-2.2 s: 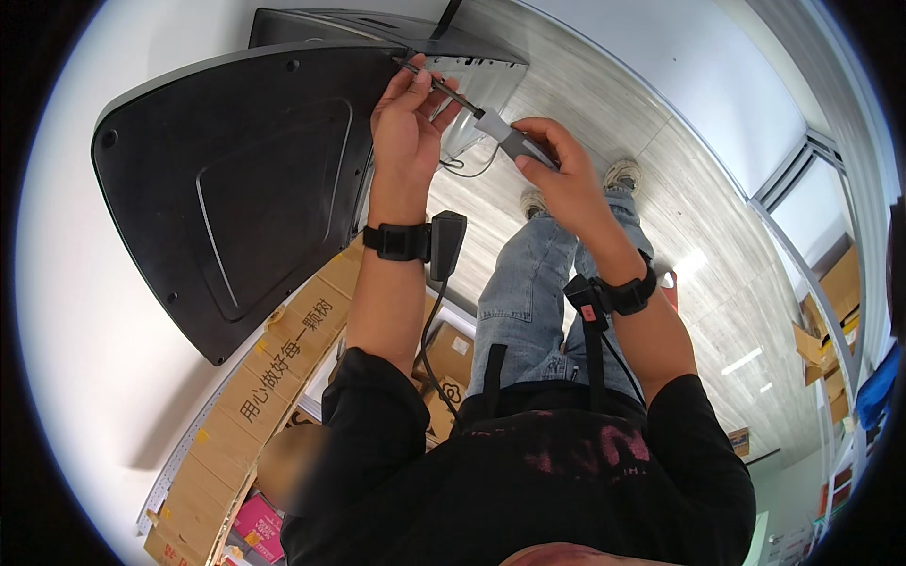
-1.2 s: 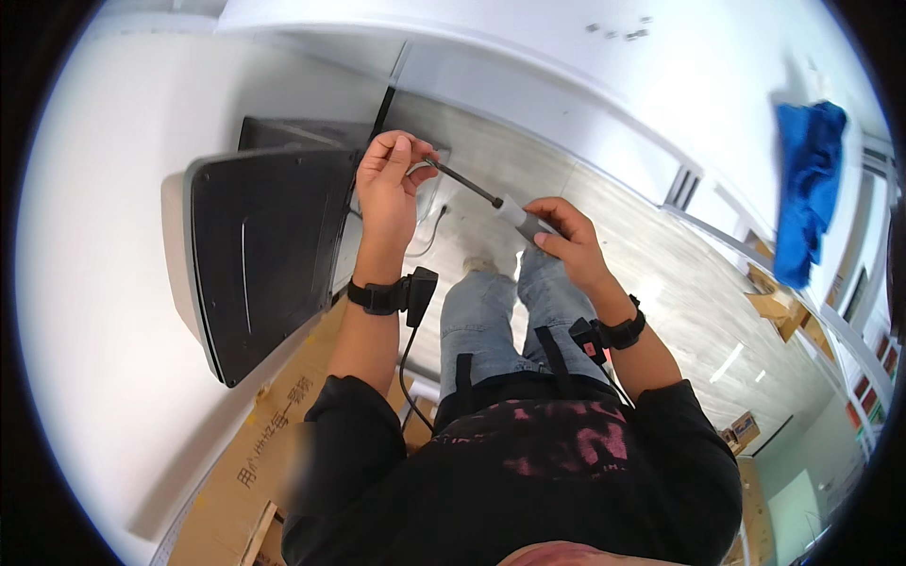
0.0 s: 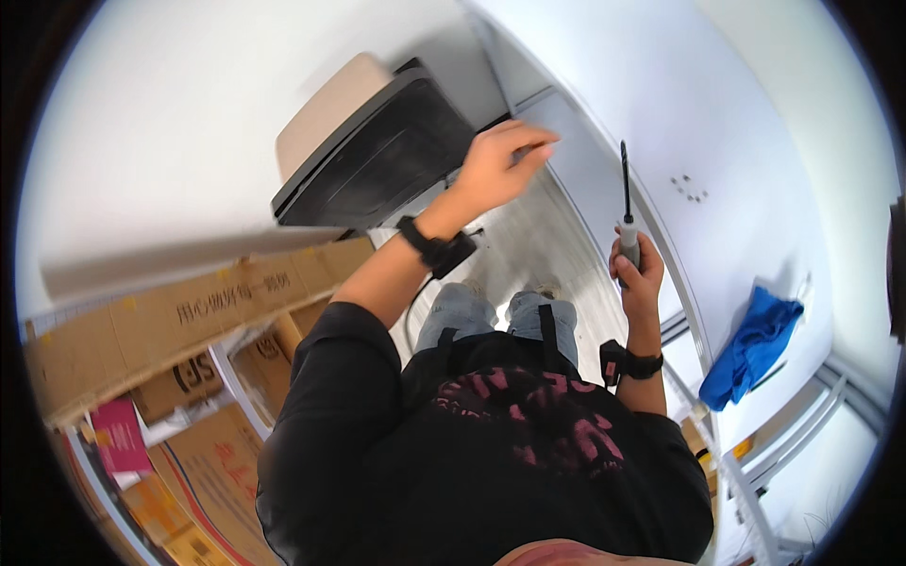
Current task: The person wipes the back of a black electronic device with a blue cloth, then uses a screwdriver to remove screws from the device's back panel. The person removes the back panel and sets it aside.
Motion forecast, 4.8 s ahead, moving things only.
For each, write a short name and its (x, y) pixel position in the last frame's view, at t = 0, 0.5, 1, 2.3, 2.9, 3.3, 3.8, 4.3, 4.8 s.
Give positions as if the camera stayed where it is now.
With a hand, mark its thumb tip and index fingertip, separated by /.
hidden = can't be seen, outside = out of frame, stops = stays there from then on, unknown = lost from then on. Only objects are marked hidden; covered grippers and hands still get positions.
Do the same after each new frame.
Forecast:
gray-handled screwdriver: (628, 231) (478, 115) (432, 93) (394, 137) (442, 94) (471, 86) (489, 130) (501, 129) (467, 77)
black plastic back panel: (382, 163) (382, 163) (381, 178) (382, 183) (393, 179) (401, 181) (405, 190) (411, 190) (402, 175)
left hand: (547, 152)/(553, 140) (303, 243)/(288, 231) (302, 218)/(292, 214) (307, 228)/(302, 224) (308, 215)/(304, 211) (314, 222)/(309, 215) (312, 220)/(308, 214) (321, 226)/(316, 222) (318, 228)/(313, 226)
right hand: (618, 258)/(619, 236) (459, 146)/(454, 121) (427, 121)/(408, 87) (405, 143)/(380, 129) (444, 108)/(441, 87) (452, 112)/(461, 98) (462, 146)/(474, 137) (473, 146)/(487, 132) (446, 104)/(453, 87)

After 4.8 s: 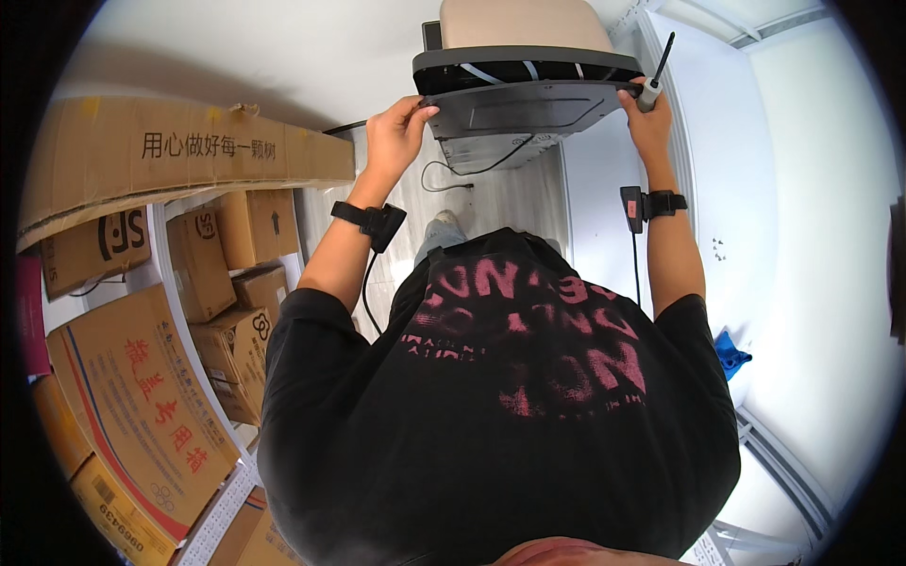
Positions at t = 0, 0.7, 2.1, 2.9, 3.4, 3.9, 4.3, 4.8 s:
gray-handled screwdriver: (651, 89) (653, 97) (646, 84) (643, 94) (641, 86) (647, 98) (592, 182) (467, 204)
black plastic back panel: (524, 110) (525, 111) (512, 102) (510, 104) (509, 100) (511, 98) (509, 98) (442, 80)
left hand: (433, 108)/(424, 103) (437, 119)/(429, 117) (427, 114)/(423, 120) (420, 114)/(417, 115) (421, 113)/(409, 113) (416, 115)/(403, 118) (430, 116)/(417, 108) (439, 131)/(432, 116)
right hand: (621, 92)/(631, 84) (622, 98)/(633, 93) (614, 81)/(627, 69) (613, 93)/(626, 82) (613, 83)/(628, 67) (616, 97)/(640, 80) (571, 205)/(590, 186) (461, 230)/(473, 219)

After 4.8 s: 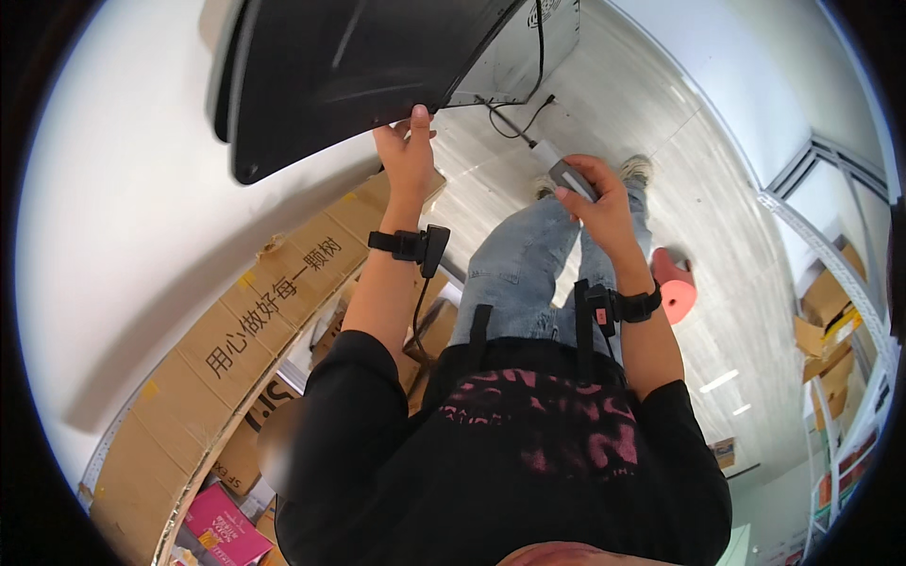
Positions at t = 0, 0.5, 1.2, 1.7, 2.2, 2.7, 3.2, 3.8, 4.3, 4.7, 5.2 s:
gray-handled screwdriver: (542, 151) (499, 153) (502, 151) (503, 151) (504, 152) (503, 151) (504, 150) (509, 143) (505, 147) stops
black plastic back panel: (361, 59) (309, 61) stops
right hand: (561, 191)/(565, 162) (522, 189)/(523, 167) (524, 190)/(529, 162) (536, 176)/(526, 165) (542, 172)/(526, 165) (544, 170)/(527, 163) (545, 166)/(528, 165) (547, 158)/(551, 139) (534, 177)/(539, 149) (529, 176)/(531, 155) (524, 179)/(528, 156)

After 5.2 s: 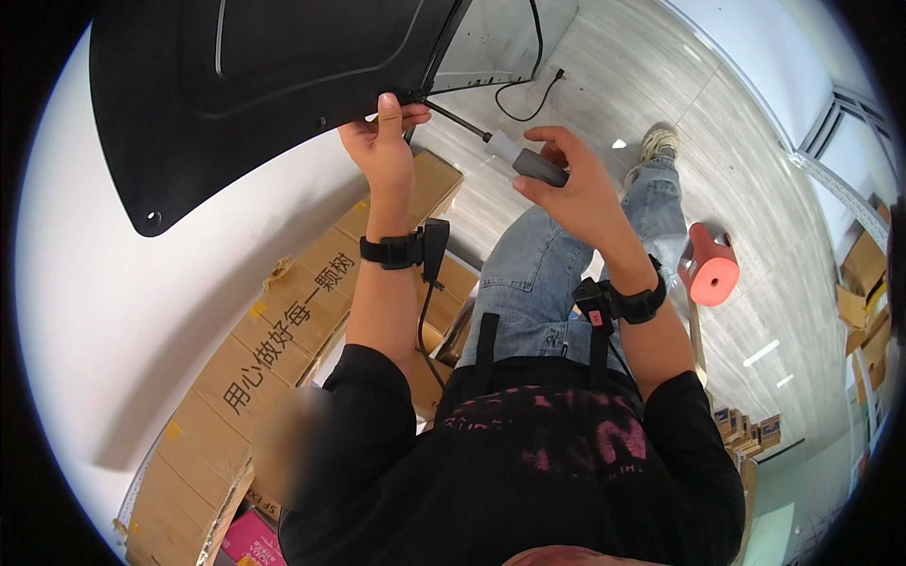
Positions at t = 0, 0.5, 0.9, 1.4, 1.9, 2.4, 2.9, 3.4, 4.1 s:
gray-handled screwdriver: (498, 143) (499, 139) (500, 138) (505, 140) (565, 153) hidden hidden hidden hidden
black plastic back panel: (255, 78) (264, 65) (259, 67) (258, 66) (305, 49) outside outside hidden hidden
small metal screw: (418, 98) (420, 97) (415, 96) (417, 96) (457, 85) hidden hidden hidden hidden
left hand: (386, 91)/(375, 81) (387, 88)/(370, 83) (384, 89)/(367, 82) (381, 91)/(366, 82) (388, 95)/(369, 86) (416, 89)/(404, 86) (413, 114)/(402, 116) (261, 156)/(193, 163) (251, 174)/(230, 188)
right hand: (528, 172)/(530, 142) (525, 176)/(528, 138) (534, 175)/(526, 140) (545, 179)/(532, 142) (596, 201)/(584, 152) unknown

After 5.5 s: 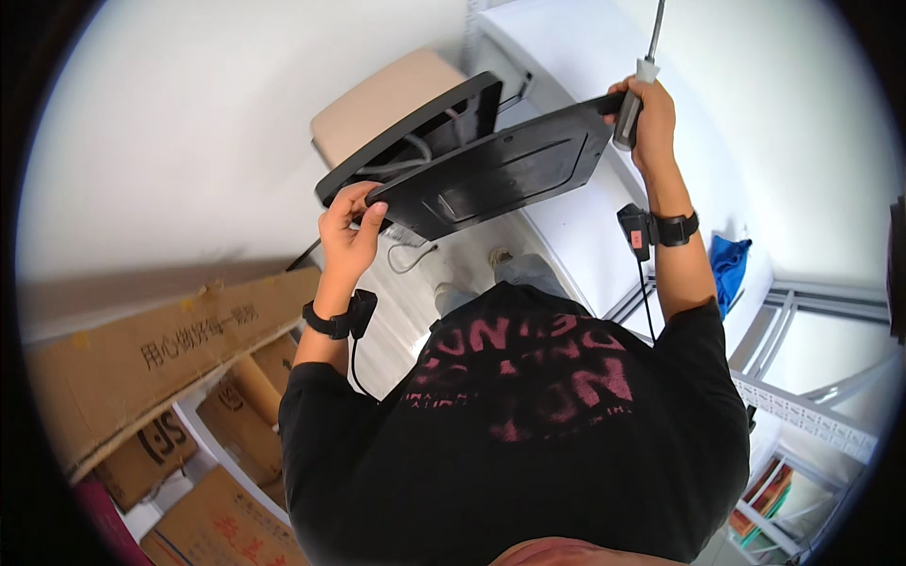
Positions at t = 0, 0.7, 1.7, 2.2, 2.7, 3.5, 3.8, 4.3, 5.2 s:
gray-handled screwdriver: (647, 69) (753, 30) (690, 158) (687, 195) (676, 226) (689, 254) (686, 250) (689, 240) (518, 226)
black plastic back panel: (498, 173) (628, 82) (601, 75) (611, 71) stops
small metal screw: hidden hidden (696, 107) (678, 135) (672, 168) (654, 160) (660, 172) (657, 173) hidden
left hand: (383, 205)/(376, 188) (528, 79)/(525, 74) (552, 42)/(549, 48) (660, 116)/(665, 114) (674, 162)/(671, 168) (650, 153)/(649, 153) (658, 169)/(657, 168) (661, 166)/(659, 167) (487, 196)/(500, 199)
right hand: (634, 81)/(620, 87) (747, 35)/(732, 33) (686, 166)/(678, 164) (682, 206)/(678, 207) (675, 237)/(672, 242) (686, 262)/(685, 268) (681, 259)/(681, 261) (685, 250)/(682, 247) (535, 247)/(534, 231)

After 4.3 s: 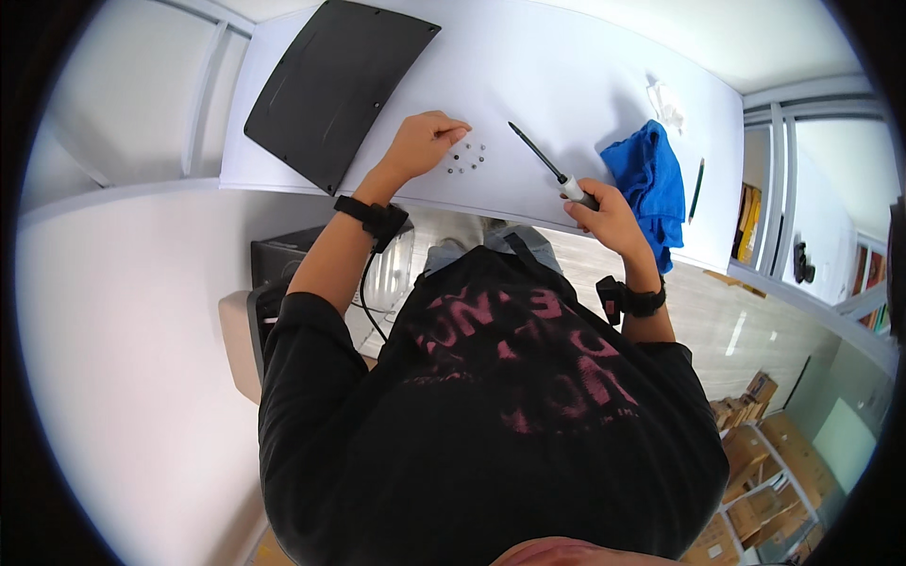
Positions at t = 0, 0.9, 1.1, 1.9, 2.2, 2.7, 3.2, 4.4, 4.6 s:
gray-handled screwdriver: (568, 185) (407, 298) (416, 276) (398, 256) (398, 254) (394, 257) (391, 262) stops
left hand: (462, 135)/(465, 132) (368, 295)/(381, 282) (377, 277)/(386, 267) (359, 254)/(365, 243) (357, 253)/(364, 243) (356, 253)/(361, 241) (359, 252)/(368, 248) (386, 256)/(390, 251) (385, 256)/(389, 251)
right hand: (568, 206)/(566, 199) (429, 310)/(419, 293) (437, 281)/(429, 268) (423, 263)/(419, 251) (422, 259)/(417, 249) (417, 267)/(414, 258) (415, 276)/(412, 262) (417, 272)/(412, 263) (416, 277)/(410, 270)

